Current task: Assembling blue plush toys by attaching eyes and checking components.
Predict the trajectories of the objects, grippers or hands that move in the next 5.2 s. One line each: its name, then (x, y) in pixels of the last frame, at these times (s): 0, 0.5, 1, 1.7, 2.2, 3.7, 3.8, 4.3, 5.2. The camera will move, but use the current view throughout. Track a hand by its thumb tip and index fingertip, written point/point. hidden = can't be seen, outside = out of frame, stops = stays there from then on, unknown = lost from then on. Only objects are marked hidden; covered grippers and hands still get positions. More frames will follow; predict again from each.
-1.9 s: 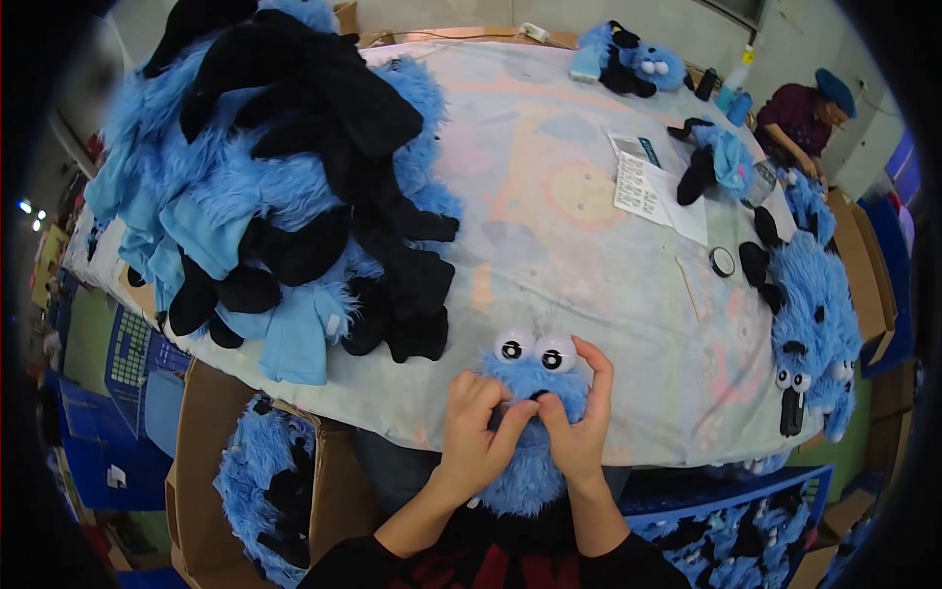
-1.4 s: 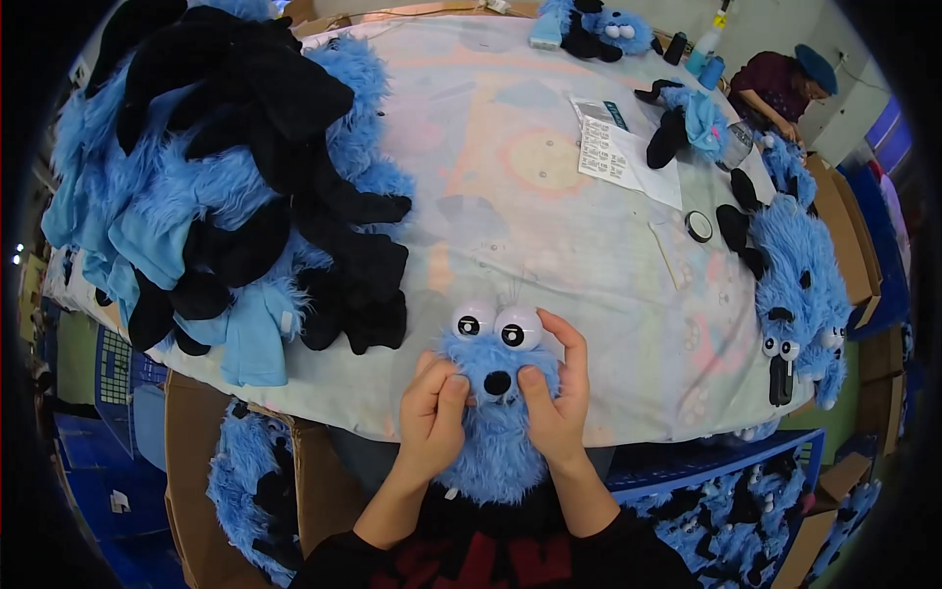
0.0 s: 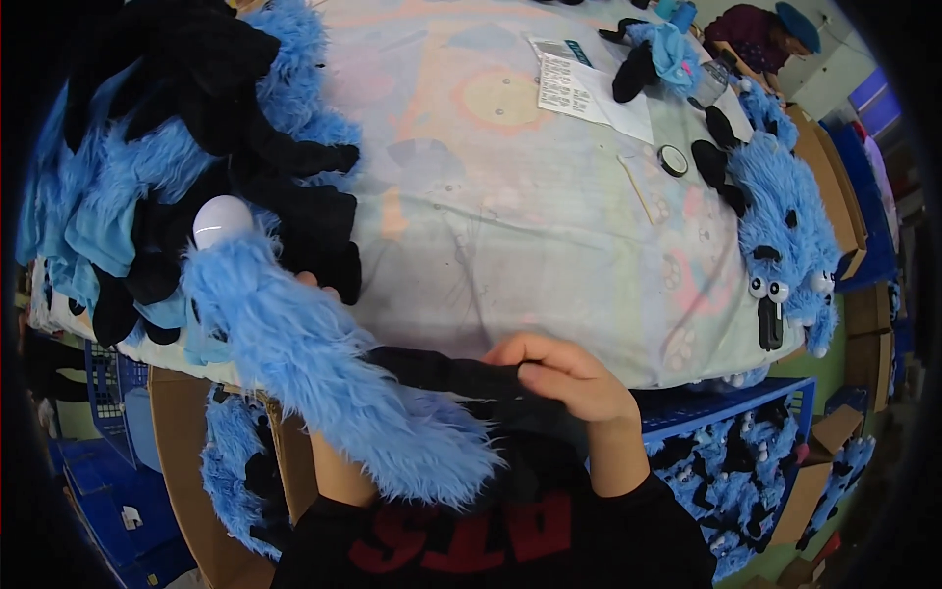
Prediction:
blue furry plush toy with black limbs: (331, 368) (349, 354) (474, 287) (485, 294) (478, 309) (449, 294) (443, 297) (446, 293) (451, 282)
left hand: (228, 331)/(250, 274) (307, 296)/(325, 246) (360, 293)/(371, 267) (391, 402)/(400, 409) (390, 397)/(403, 408) (426, 406)/(427, 372) (416, 386)/(411, 349) (404, 392)/(389, 360) (339, 433)/(344, 410)
right hand: (513, 397)/(494, 367) (558, 408)/(547, 348) (485, 324)/(489, 271) (503, 322)/(508, 282) (549, 331)/(571, 286) (435, 412)/(440, 368) (427, 412)/(431, 370) (446, 319)/(448, 265) (409, 350)/(411, 316)

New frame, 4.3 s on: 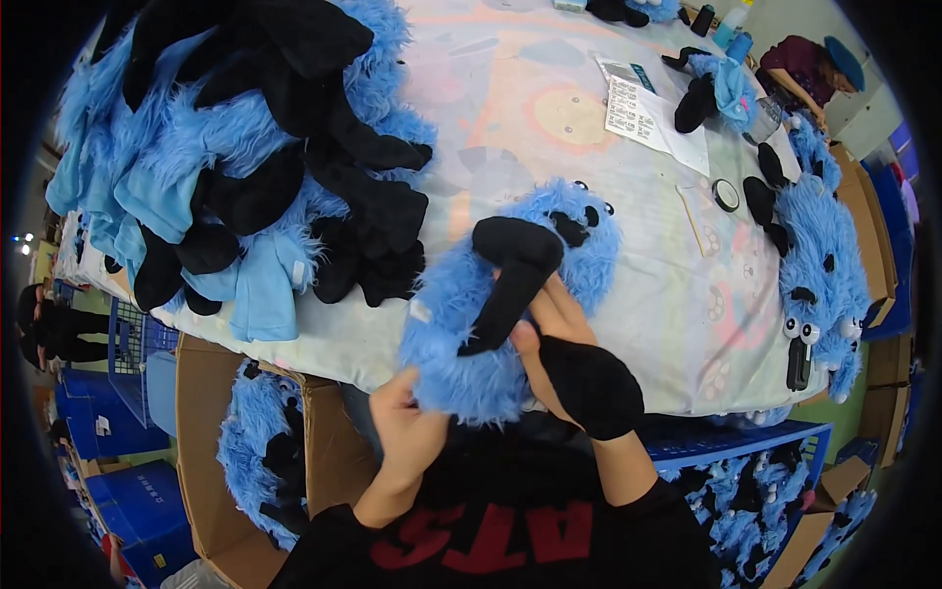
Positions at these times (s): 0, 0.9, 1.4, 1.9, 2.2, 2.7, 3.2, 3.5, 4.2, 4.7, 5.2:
blue furry plush toy with black limbs: (508, 302) (515, 292) (515, 287) (515, 285) (517, 281) (525, 278) stops
left hand: (452, 393)/(441, 360) (385, 426)/(392, 403) (320, 411)/(327, 391) (461, 437)/(454, 416) (477, 420)/(479, 393) (485, 374)/(476, 337) (488, 383)/(485, 374) (486, 386)/(478, 386) (484, 401)/(463, 403) (487, 396)/(470, 389) (468, 387)/(445, 364)
right hand: (508, 327)/(513, 275) (466, 353)/(473, 321) (498, 327)/(501, 302) (500, 345)/(512, 298) (526, 386)/(538, 348) (577, 316)/(563, 305) (575, 326)/(557, 315) (582, 325)/(562, 311) (586, 326)/(557, 316) (594, 318)/(567, 315) (587, 344)/(565, 333)

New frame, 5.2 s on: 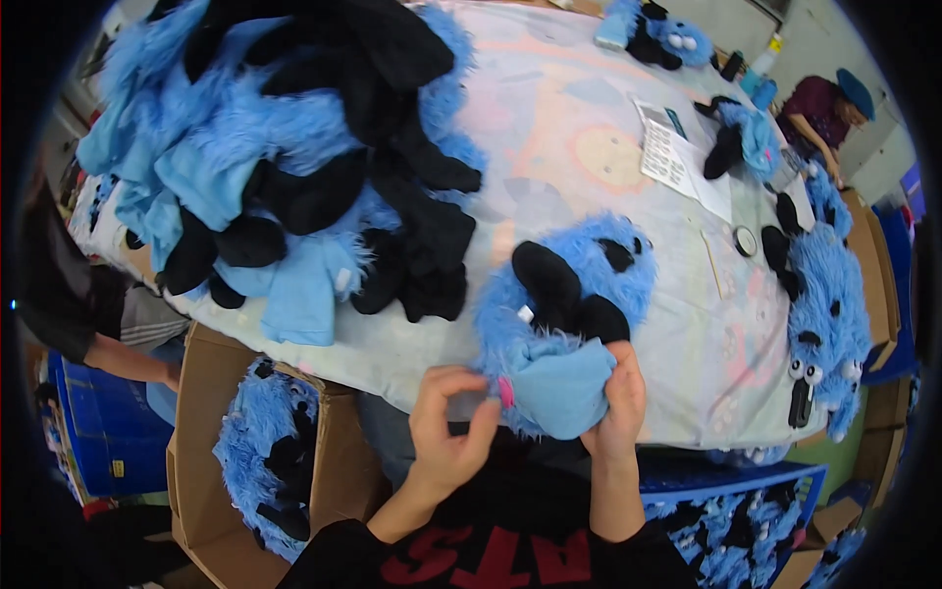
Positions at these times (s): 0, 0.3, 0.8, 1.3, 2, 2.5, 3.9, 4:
blue furry plush toy with black limbs: (564, 312) (547, 312) (556, 327) (553, 329) (564, 319) (572, 310) (189, 453) (199, 463)
left hand: (499, 407)/(481, 382) (509, 446)/(469, 399) (509, 483)/(479, 449) (472, 460)/(454, 450) (481, 494)/(466, 480) (501, 411)/(493, 335) (201, 450)/(178, 420) (214, 449)/(186, 426)
right hand: (616, 372)/(595, 362) (517, 448)/(517, 411) (523, 467)/(524, 436) (517, 451)/(506, 441) (574, 449)/(587, 446) (555, 389)/(551, 363) (555, 369)/(535, 330) (554, 360)/(534, 324)

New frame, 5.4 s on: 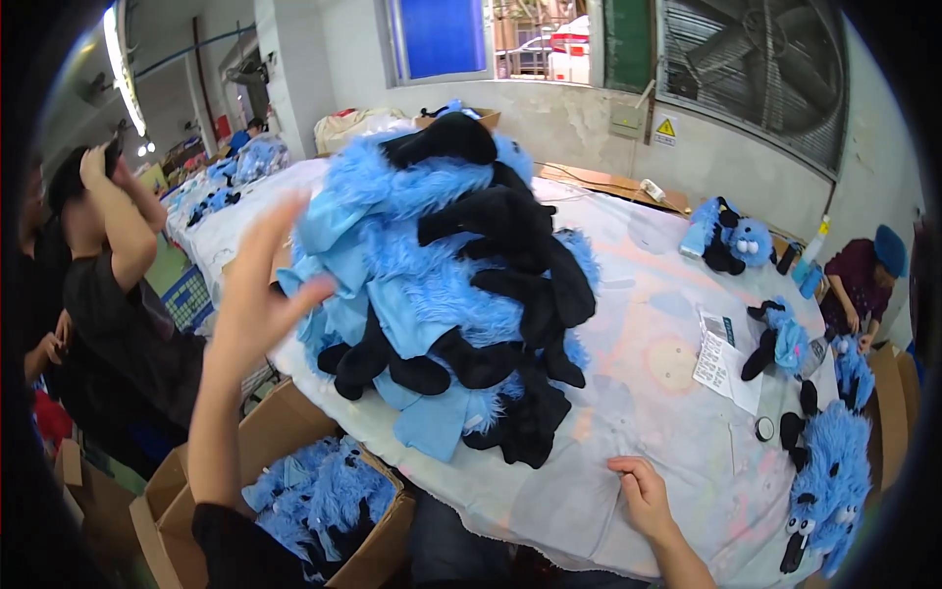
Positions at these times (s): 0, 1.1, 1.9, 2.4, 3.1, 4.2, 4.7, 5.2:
bunch of blue furry plush toys: (419, 221) (447, 274) (432, 317) (385, 353) (280, 520) (316, 496) stops
small bunch of blue furry plush toys: (478, 383) (478, 383) (478, 383) (478, 383) (478, 383) (491, 452) (497, 433) (528, 460)
left hand: (325, 289)/(302, 216) (401, 344)/(395, 277) (389, 353)/(323, 280) (377, 454)/(371, 420) (306, 585)/(280, 576) (445, 476)/(428, 374) (495, 420)/(478, 383) (515, 471)/(506, 420)
right hand: (622, 479)/(611, 468) (519, 414)/(521, 382) (459, 393)/(475, 370) (400, 479)/(405, 407) (308, 508)/(308, 483) (511, 514)/(514, 509) (533, 469)/(533, 437) (502, 497)/(502, 456)

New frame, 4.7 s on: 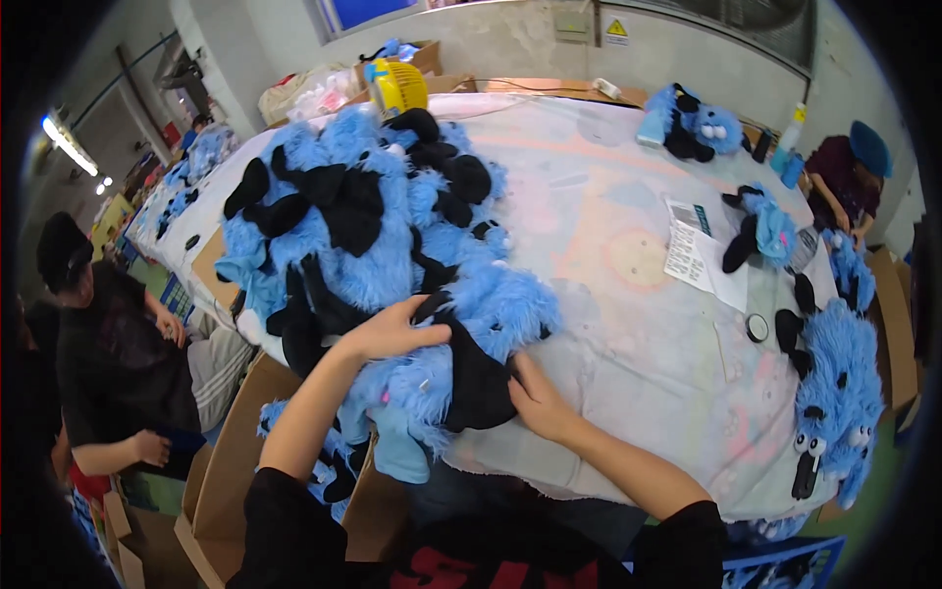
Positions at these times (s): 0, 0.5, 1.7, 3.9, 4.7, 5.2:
small bunch of blue furry plush toys: (449, 353) (481, 381) (294, 533) (295, 516) hidden hidden
blue furry plush toy with black limbs: hidden hidden hidden (268, 228) (289, 227) (178, 364)
left hand: (448, 341)/(433, 305) (473, 393)/(460, 339) (288, 526)/(266, 515) (278, 444)/(261, 439) (290, 214)/(267, 211) (187, 373)/(172, 353)
right hand: (496, 389)/(493, 354) (476, 423)/(470, 379) (518, 390)/(512, 351) (527, 382)/(520, 352) (532, 368)/(529, 343) (528, 372)/(520, 351)

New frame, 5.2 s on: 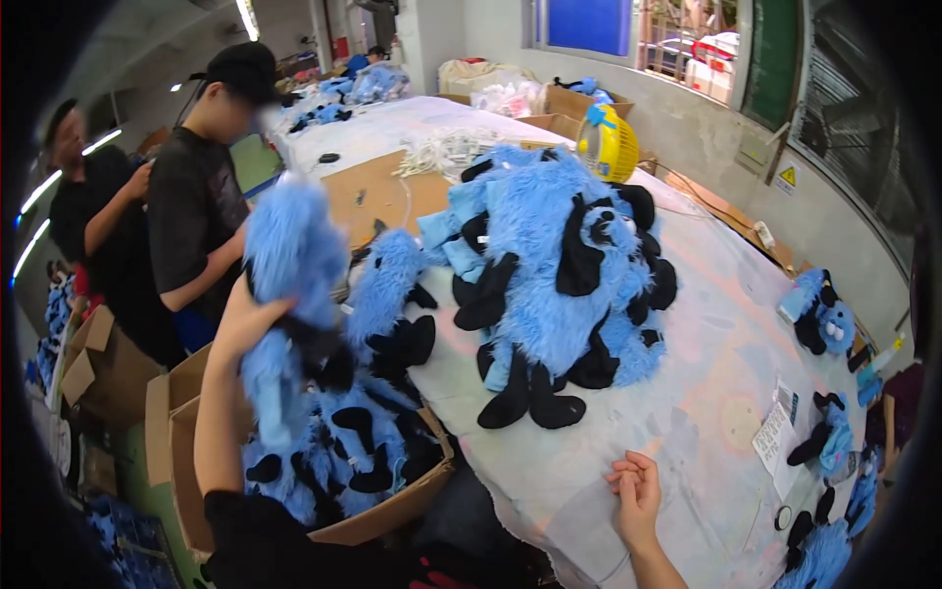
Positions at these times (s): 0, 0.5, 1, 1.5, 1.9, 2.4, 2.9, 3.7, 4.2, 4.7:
blue furry plush toy with black limbs: (291, 294) (265, 480) (242, 480) hidden hidden hidden hidden hidden hidden hidden
blue furry plush toy with black limbs: (386, 294) (386, 294) (376, 309) (280, 463) (331, 469) hidden hidden hidden hidden hidden
blue furry plush toy with long black ears: (556, 280) (556, 280) (556, 280) (556, 280) (556, 280) (548, 288) (320, 407) (348, 450) hidden hidden
blue furry plush toy with black limbs: hidden hidden hidden hidden hidden hidden (596, 270) (596, 270) (596, 270) (562, 233)
left hand: (289, 302)/(277, 266) (276, 477)/(263, 454) (383, 305)/(370, 287) (286, 496)/(274, 465) (496, 285)/(470, 227) (540, 264)/(519, 230) (294, 367)/(293, 305) (391, 368)/(369, 363) (625, 286)/(667, 220) (573, 248)/(569, 195)
right hand: (623, 476)/(626, 455) (622, 480)/(624, 458) (626, 473)/(627, 452) (618, 482)/(618, 460) (635, 493)/(633, 474) unknown

